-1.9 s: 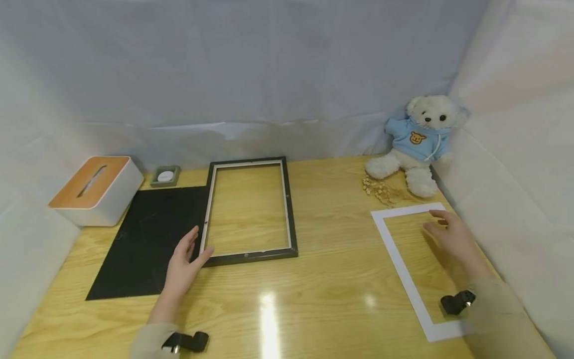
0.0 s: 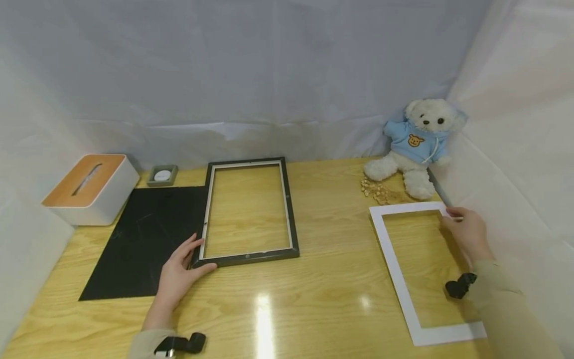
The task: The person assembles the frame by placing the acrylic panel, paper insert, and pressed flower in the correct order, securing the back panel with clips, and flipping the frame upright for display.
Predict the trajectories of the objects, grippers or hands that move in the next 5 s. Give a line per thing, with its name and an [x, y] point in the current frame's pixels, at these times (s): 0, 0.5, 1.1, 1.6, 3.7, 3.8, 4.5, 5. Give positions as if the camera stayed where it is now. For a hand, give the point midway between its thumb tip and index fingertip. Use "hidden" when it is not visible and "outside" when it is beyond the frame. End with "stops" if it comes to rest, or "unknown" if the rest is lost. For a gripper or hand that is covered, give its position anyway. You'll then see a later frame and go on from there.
white paper mat border: [431, 267] [419, 262] [395, 252] [370, 247] [428, 257] [431, 261] [428, 266] [430, 266]
right hand: [431, 212] [423, 204] [411, 195] [398, 197] [445, 208] [442, 210] [437, 217] [420, 212]

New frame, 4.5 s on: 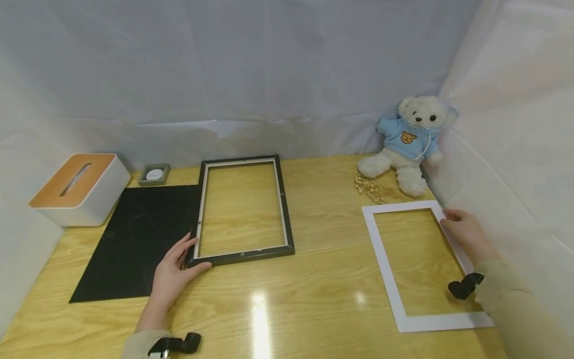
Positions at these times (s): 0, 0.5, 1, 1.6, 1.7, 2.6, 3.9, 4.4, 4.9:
clear acrylic panel: [325, 200] [325, 200] [325, 200] [325, 200] [325, 200] [324, 200] [324, 199] [323, 197] [340, 192]
right hand: [430, 213] [413, 208] [352, 205] [343, 202] [344, 201] [338, 207] [337, 196] [346, 188] [365, 177]

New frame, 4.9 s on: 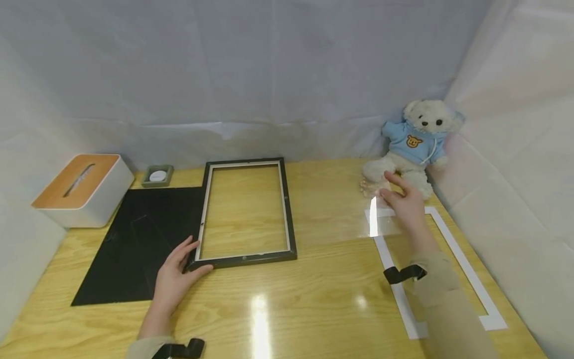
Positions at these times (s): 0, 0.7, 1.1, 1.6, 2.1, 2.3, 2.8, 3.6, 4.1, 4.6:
clear acrylic panel: [345, 195] [297, 201] [259, 203] [246, 206] stops
right hand: [371, 181] [330, 195] [294, 193] [274, 194] [272, 196] [274, 196] [272, 198] [275, 202] stops

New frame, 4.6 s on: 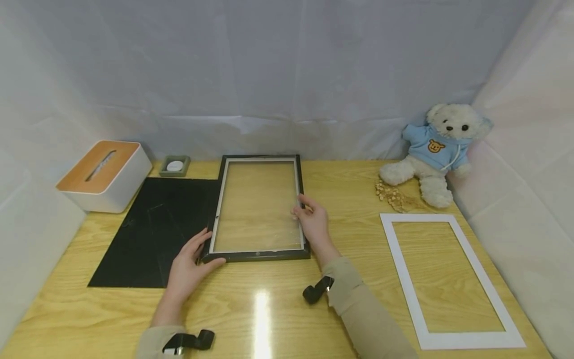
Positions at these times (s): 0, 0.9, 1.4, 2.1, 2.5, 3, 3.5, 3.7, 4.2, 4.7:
right hand: [289, 201] [287, 206] [292, 208] [291, 222] stops

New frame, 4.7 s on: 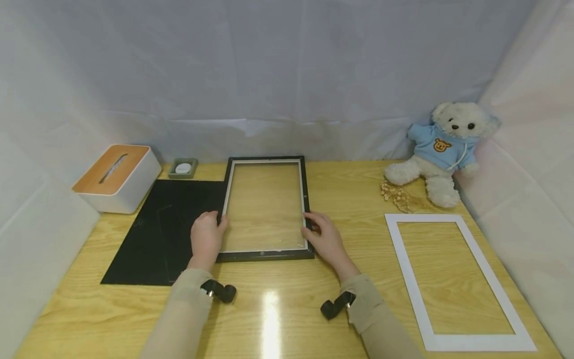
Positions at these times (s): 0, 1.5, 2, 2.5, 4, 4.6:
white paper mat border: [451, 276] [451, 276] [449, 277] [450, 274] [444, 270] [404, 232]
right hand: [295, 219] [396, 227] [462, 256] [468, 261] [474, 253] [437, 223]

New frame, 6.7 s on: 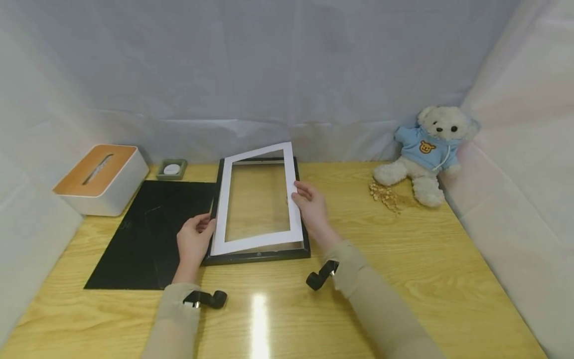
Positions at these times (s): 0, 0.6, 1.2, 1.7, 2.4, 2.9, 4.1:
right hand: [286, 188] [287, 194] [287, 203] [287, 206] [287, 221] [287, 225] [294, 231]

